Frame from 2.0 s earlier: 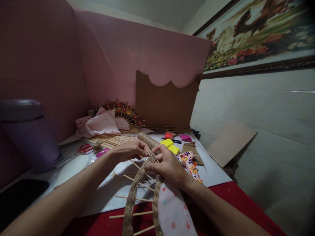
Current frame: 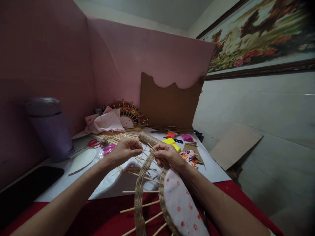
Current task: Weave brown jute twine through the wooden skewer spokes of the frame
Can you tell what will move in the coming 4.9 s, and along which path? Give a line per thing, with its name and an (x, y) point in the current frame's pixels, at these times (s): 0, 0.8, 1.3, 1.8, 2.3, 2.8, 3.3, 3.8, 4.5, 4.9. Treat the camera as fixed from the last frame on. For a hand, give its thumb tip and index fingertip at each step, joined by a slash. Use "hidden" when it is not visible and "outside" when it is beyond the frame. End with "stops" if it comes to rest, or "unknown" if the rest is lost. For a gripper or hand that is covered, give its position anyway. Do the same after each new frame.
fan-shaped skewer frame with pink fabric center: (162, 195) (162, 195) (162, 193) (163, 193) (163, 193) (163, 193) (165, 194) (164, 191) stops
brown jute twine strand: (144, 152) (144, 151) (149, 158) (149, 158) (148, 158) (147, 157) (147, 159) (148, 158) stops
left hand: (145, 152)/(142, 152) (141, 149)/(140, 152) (146, 158)/(148, 161) (146, 159)/(148, 162) (146, 158)/(148, 162) (145, 156)/(145, 160) (144, 158)/(145, 162) (144, 158)/(147, 162) (144, 157)/(150, 162) (147, 150)/(148, 161)
right hand: (154, 153)/(154, 151) (155, 153)/(154, 150) (156, 151)/(155, 149) (157, 151)/(159, 147) (157, 150)/(159, 145) (154, 155)/(156, 156) (155, 154)/(154, 156) (156, 152)/(157, 153) (158, 149)/(159, 152) (159, 147)/(162, 151)

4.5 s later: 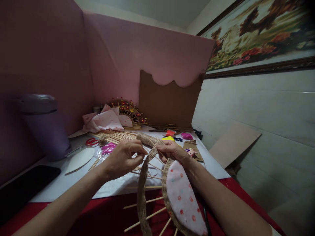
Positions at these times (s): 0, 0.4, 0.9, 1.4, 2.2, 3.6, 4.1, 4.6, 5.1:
brown jute twine strand: (147, 154) (148, 154) (148, 149) (143, 144) (146, 159) (145, 152) (149, 158) (149, 154) (148, 153)
left hand: (143, 155)/(149, 160) (146, 148)/(147, 159) (144, 144)/(149, 153) (142, 143)/(140, 146) (146, 161)/(146, 161) (142, 155)/(144, 160) (145, 159)/(149, 163) (144, 156)/(150, 160) (147, 154)/(150, 156)
right hand: (157, 147)/(158, 150) (158, 145)/(161, 149) (159, 144)/(162, 149) (159, 147)/(161, 150) (158, 147)/(155, 147) (157, 148)/(158, 150) (157, 149)/(154, 152) (159, 148)/(155, 147) (163, 144)/(158, 143)

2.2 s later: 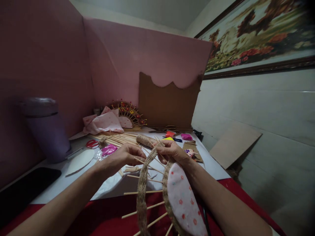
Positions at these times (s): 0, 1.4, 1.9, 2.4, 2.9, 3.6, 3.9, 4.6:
brown jute twine strand: (145, 160) (144, 154) (148, 159) (149, 155) (148, 154) (145, 157) stops
left hand: (145, 162)/(146, 162) (141, 156)/(144, 161) (144, 160)/(148, 164) (143, 157)/(149, 161) (146, 155)/(149, 157) (145, 155)/(146, 159) (142, 161)/(143, 161) (137, 158)/(145, 158)
right hand: (157, 148)/(154, 148) (156, 149)/(157, 151) (156, 150)/(153, 153) (158, 149)/(155, 148) (162, 145)/(157, 145) (164, 145)/(159, 145) (165, 144)/(162, 143) (164, 142)/(161, 143)

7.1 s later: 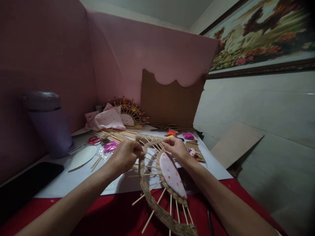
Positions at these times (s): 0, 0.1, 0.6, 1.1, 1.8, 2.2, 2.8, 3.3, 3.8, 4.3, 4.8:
brown jute twine strand: (144, 153) (143, 154) (144, 155) (142, 153) (145, 151) (146, 146) (145, 147) (142, 144) (143, 152) stops
left hand: (143, 154)/(143, 156) (143, 155)/(143, 157) (144, 156)/(144, 158) (139, 153)/(141, 156) (146, 152)/(139, 160) (141, 148)/(147, 151) (140, 150)/(147, 149) (136, 149)/(144, 146) (140, 154)/(145, 154) (138, 154)/(147, 157) (137, 153)/(146, 153)
right hand: (161, 143)/(162, 142) (159, 144)/(159, 141) (150, 168)/(147, 159) (150, 166)/(145, 155) (153, 159)/(149, 149) (155, 154)/(152, 144) (154, 156)/(147, 145) (155, 154)/(148, 144) (156, 153)/(149, 142) (155, 154)/(147, 143) (154, 153)/(147, 144)

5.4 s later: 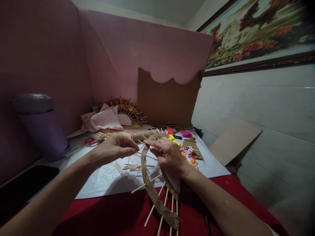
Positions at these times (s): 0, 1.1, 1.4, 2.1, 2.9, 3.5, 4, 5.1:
fan-shaped skewer frame with pink fabric center: (161, 174) (161, 166) (160, 164) (162, 162) (162, 161) (161, 156) (160, 154) (158, 155)
left hand: (137, 151)/(140, 152) (140, 153)/(143, 151) (142, 151)/(143, 152) (139, 151)/(141, 155) (141, 153)/(145, 157) (141, 151)/(144, 154) (143, 148)/(142, 153) (142, 149)/(142, 152)
right hand: (153, 151)/(145, 142) (158, 142)/(156, 130) (160, 140)/(159, 127) (163, 138)/(163, 127) (164, 137)/(164, 126) (167, 134)/(169, 124) (167, 134)/(170, 125) (163, 136)/(166, 129)

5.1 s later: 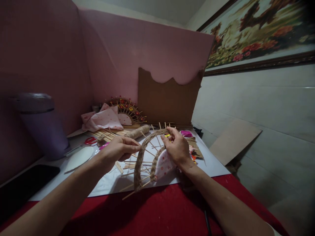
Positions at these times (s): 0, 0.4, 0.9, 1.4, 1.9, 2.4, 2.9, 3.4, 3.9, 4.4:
fan-shaped skewer frame with pink fabric center: (158, 155) (157, 154) (159, 153) (160, 150) (161, 149) (163, 147) (165, 146) (166, 145) (167, 144) (169, 143)
brown jute twine strand: (140, 147) (139, 146) (139, 147) (141, 144) (140, 146) (137, 145) (134, 146) (132, 140) (141, 150) (139, 141)
left hand: (142, 148)/(142, 152) (141, 147)/(139, 150) (142, 147)/(140, 151) (142, 144)/(139, 148) (142, 146)/(138, 152) (140, 146)/(138, 150) (136, 145)/(131, 149) (133, 143)/(131, 147) (141, 152)/(146, 155) (136, 145)/(138, 146)
right hand: (164, 136)/(167, 128) (160, 138)/(161, 129) (148, 154)/(151, 142) (153, 148)/(153, 133) (155, 146)/(156, 131) (158, 142)/(160, 129) (160, 141)/(161, 127) (159, 141)/(161, 127) (160, 139)/(163, 126) (163, 136)/(168, 124)

